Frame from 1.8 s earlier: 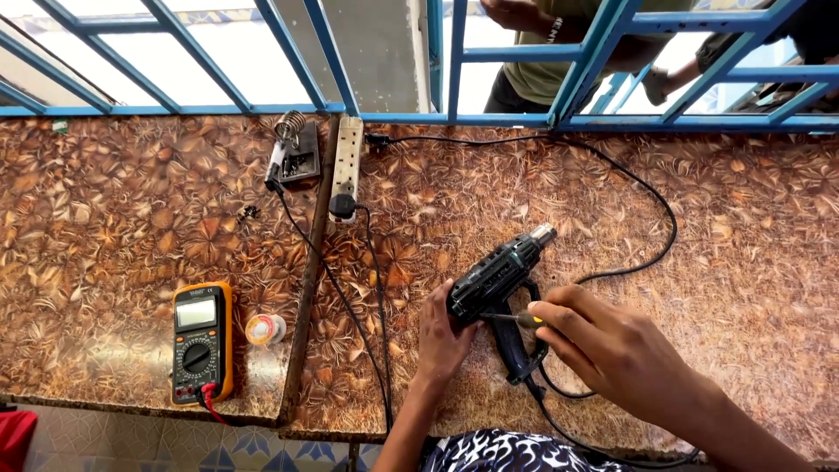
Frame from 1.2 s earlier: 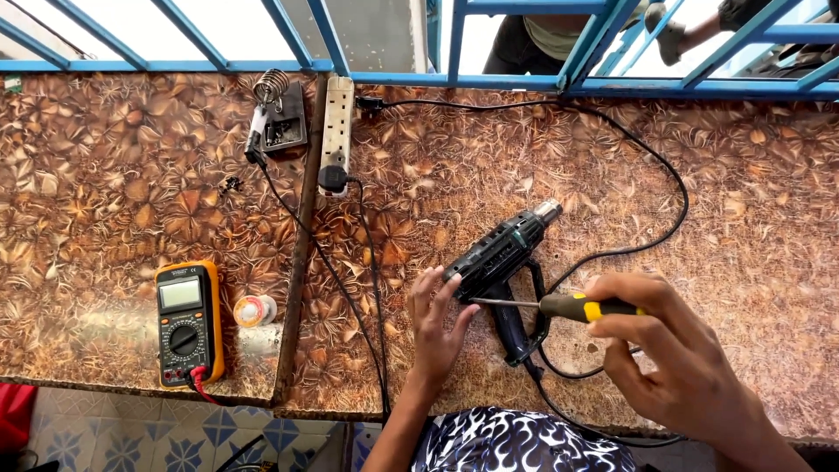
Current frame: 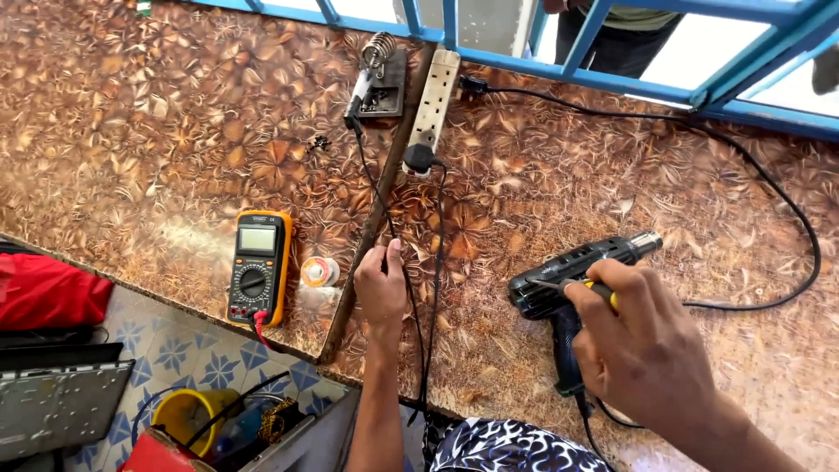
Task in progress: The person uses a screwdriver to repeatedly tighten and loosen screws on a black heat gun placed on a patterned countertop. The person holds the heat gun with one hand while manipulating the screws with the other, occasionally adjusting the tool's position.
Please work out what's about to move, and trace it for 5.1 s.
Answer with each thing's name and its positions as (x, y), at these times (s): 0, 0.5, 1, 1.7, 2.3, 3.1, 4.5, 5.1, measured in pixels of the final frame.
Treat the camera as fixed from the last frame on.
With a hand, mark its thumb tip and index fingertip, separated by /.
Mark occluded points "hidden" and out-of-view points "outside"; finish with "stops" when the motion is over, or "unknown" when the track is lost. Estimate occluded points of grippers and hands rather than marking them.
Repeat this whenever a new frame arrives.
black and yellow screwdriver: (574, 287) (581, 273) (589, 280) (587, 295) (570, 296) (591, 295) (587, 295) (588, 284)
left hand: (395, 243)/(397, 253) (362, 202)/(350, 199) (363, 210)/(354, 197) (567, 319)/(532, 271) stops
right hand: (583, 326)/(576, 291) (584, 308)/(563, 282) (573, 308)/(572, 284) (576, 307)/(613, 316) (584, 321)/(589, 301) (609, 345)/(597, 292) (605, 339)/(590, 290) (643, 313)/(589, 308)

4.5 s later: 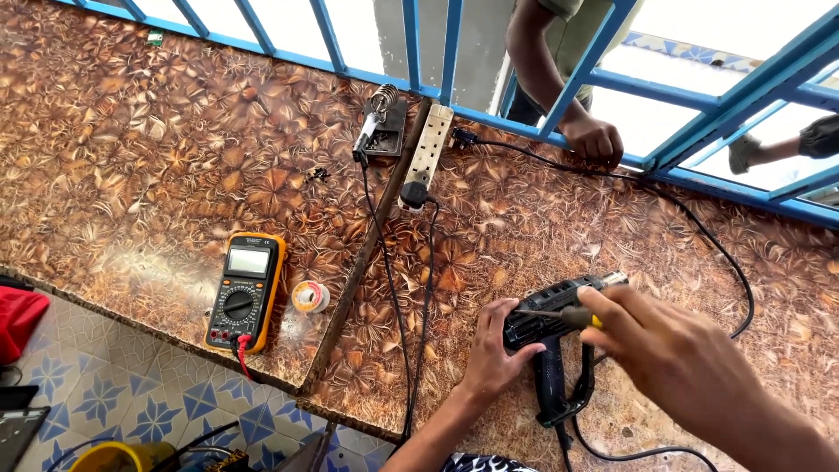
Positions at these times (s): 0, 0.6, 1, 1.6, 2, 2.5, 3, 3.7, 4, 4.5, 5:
right hand: (589, 357)/(576, 311) (621, 333)/(576, 327) (601, 342)/(587, 306) (605, 327)/(600, 293) (593, 322)/(592, 291) (589, 332)/(586, 317) (568, 328)/(571, 309) (590, 357)/(559, 320) (608, 335)/(570, 329) (592, 344)/(569, 299) (594, 339)/(594, 296)

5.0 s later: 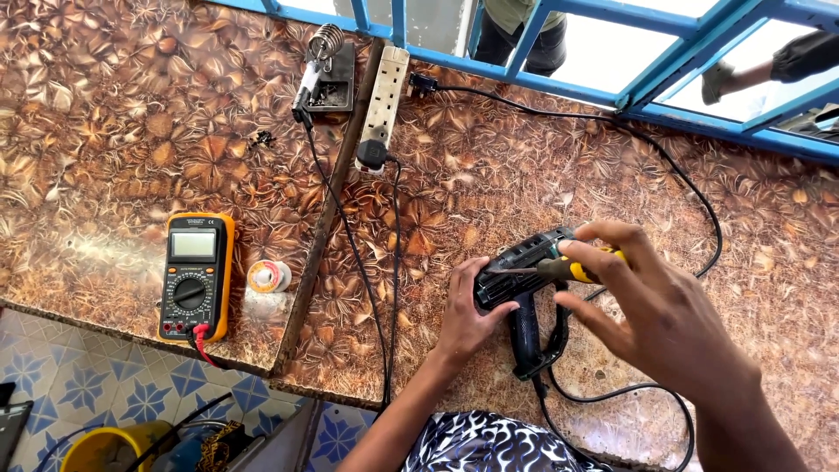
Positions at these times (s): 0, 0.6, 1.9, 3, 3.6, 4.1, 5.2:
black and yellow screwdriver: (551, 269) (583, 286) (643, 322) (680, 348) (674, 292) (628, 291) (626, 285)
black heat gun: (520, 267) (527, 269) (531, 267) stops
left hand: (519, 305)/(488, 260) (518, 306)/(490, 261) (312, 212)/(307, 205) (517, 281)/(490, 247) (525, 288)/(505, 250) stops
right hand: (568, 301)/(567, 257) (630, 310)/(637, 295) (699, 337)/(722, 331) (763, 355)/(798, 327) (721, 297)/(744, 281) (634, 307)/(653, 290) (640, 295)/(651, 254)

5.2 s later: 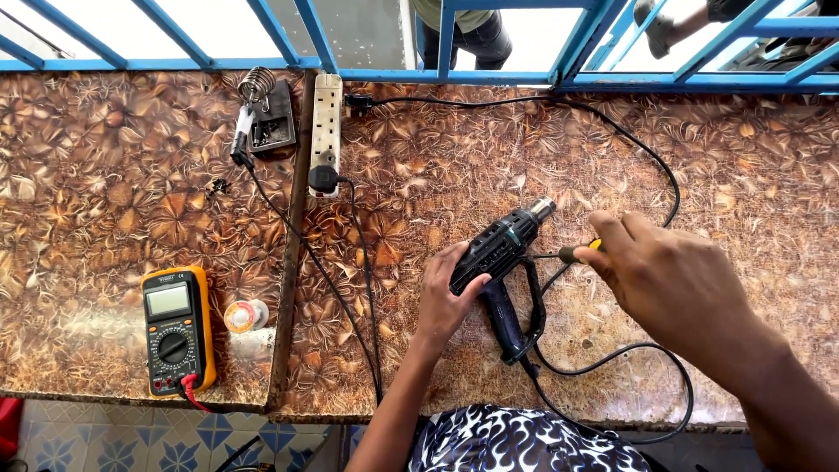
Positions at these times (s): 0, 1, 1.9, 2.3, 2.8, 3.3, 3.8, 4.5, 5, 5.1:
black and yellow screwdriver: (570, 254) (576, 254) (577, 254) (572, 257) (580, 252) (581, 253) (586, 259) (606, 290) (584, 212) (579, 209)
left hand: (488, 277)/(466, 243) (488, 276)/(467, 244) (489, 276)/(467, 243) (489, 277)/(468, 243) (490, 277)/(469, 243) (490, 277)/(469, 244) (489, 278)/(468, 244) (496, 294)/(494, 277) (383, 271)/(395, 278) (345, 272)/(359, 287)
right hand: (583, 261)/(588, 220) (597, 270)/(595, 236) (600, 255)/(587, 244) (616, 274)/(574, 264) (632, 279)/(581, 262) (609, 281)/(592, 246) (604, 271)/(608, 237) (665, 305)/(687, 283) (628, 216)/(641, 194) (618, 212)/(629, 191)

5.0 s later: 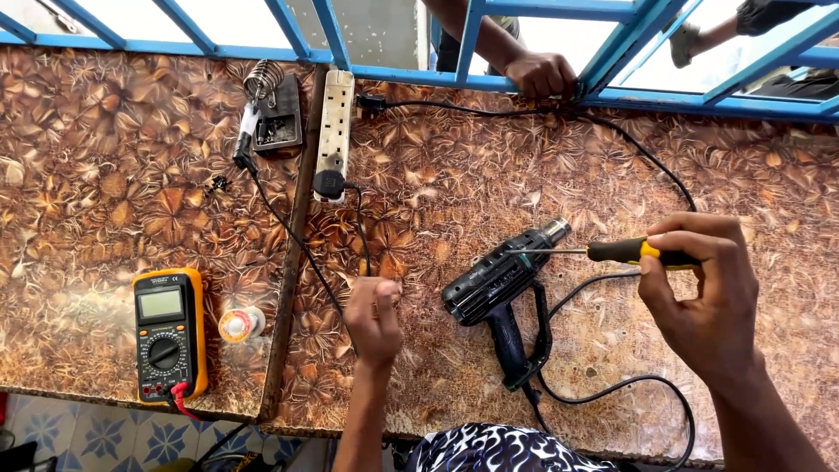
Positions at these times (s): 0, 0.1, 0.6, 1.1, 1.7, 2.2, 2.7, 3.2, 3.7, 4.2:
black and yellow screwdriver: (602, 250) (596, 246) (572, 240) (547, 237) (546, 244) (546, 238) (545, 247) (548, 255) stops
left hand: (383, 288)/(395, 294) (343, 285)/(356, 301) (281, 275)/(284, 278) (274, 257)/(280, 271) (281, 260)/(279, 267) (497, 300)/(471, 264) stops
right hand: (648, 260)/(666, 240) (638, 254)/(653, 235) (604, 249)/(614, 226) (577, 256)/(561, 234) (573, 275)/(568, 227) (573, 251)/(557, 238) (553, 250)/(552, 238) (572, 287)/(556, 245) (590, 279)/(563, 271) (603, 277)/(539, 273)

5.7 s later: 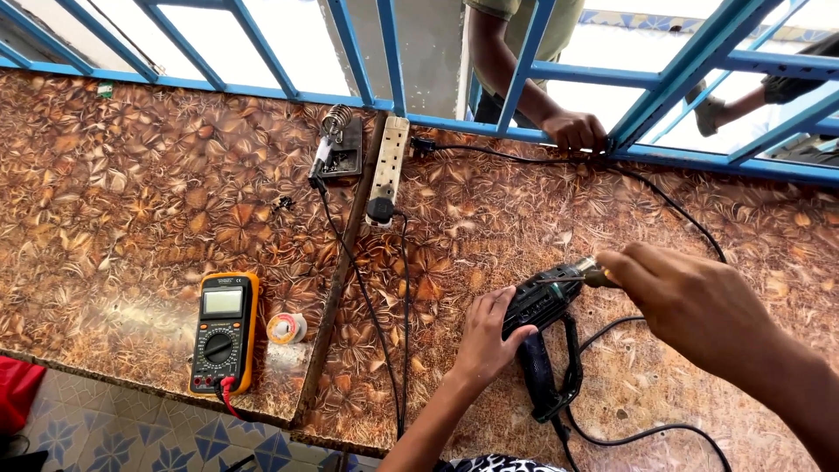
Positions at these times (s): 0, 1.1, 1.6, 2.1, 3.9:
black and yellow screwdriver: (594, 277) (598, 269) (604, 274) (611, 260) hidden
left hand: (535, 328)/(513, 289) (534, 328)/(513, 289) (534, 327)/(512, 289) (533, 328)/(512, 289) (329, 268)/(322, 267)
right hand: (629, 288)/(602, 270) (613, 283)/(603, 254) (624, 289)/(604, 270) (626, 306)/(600, 275) unknown

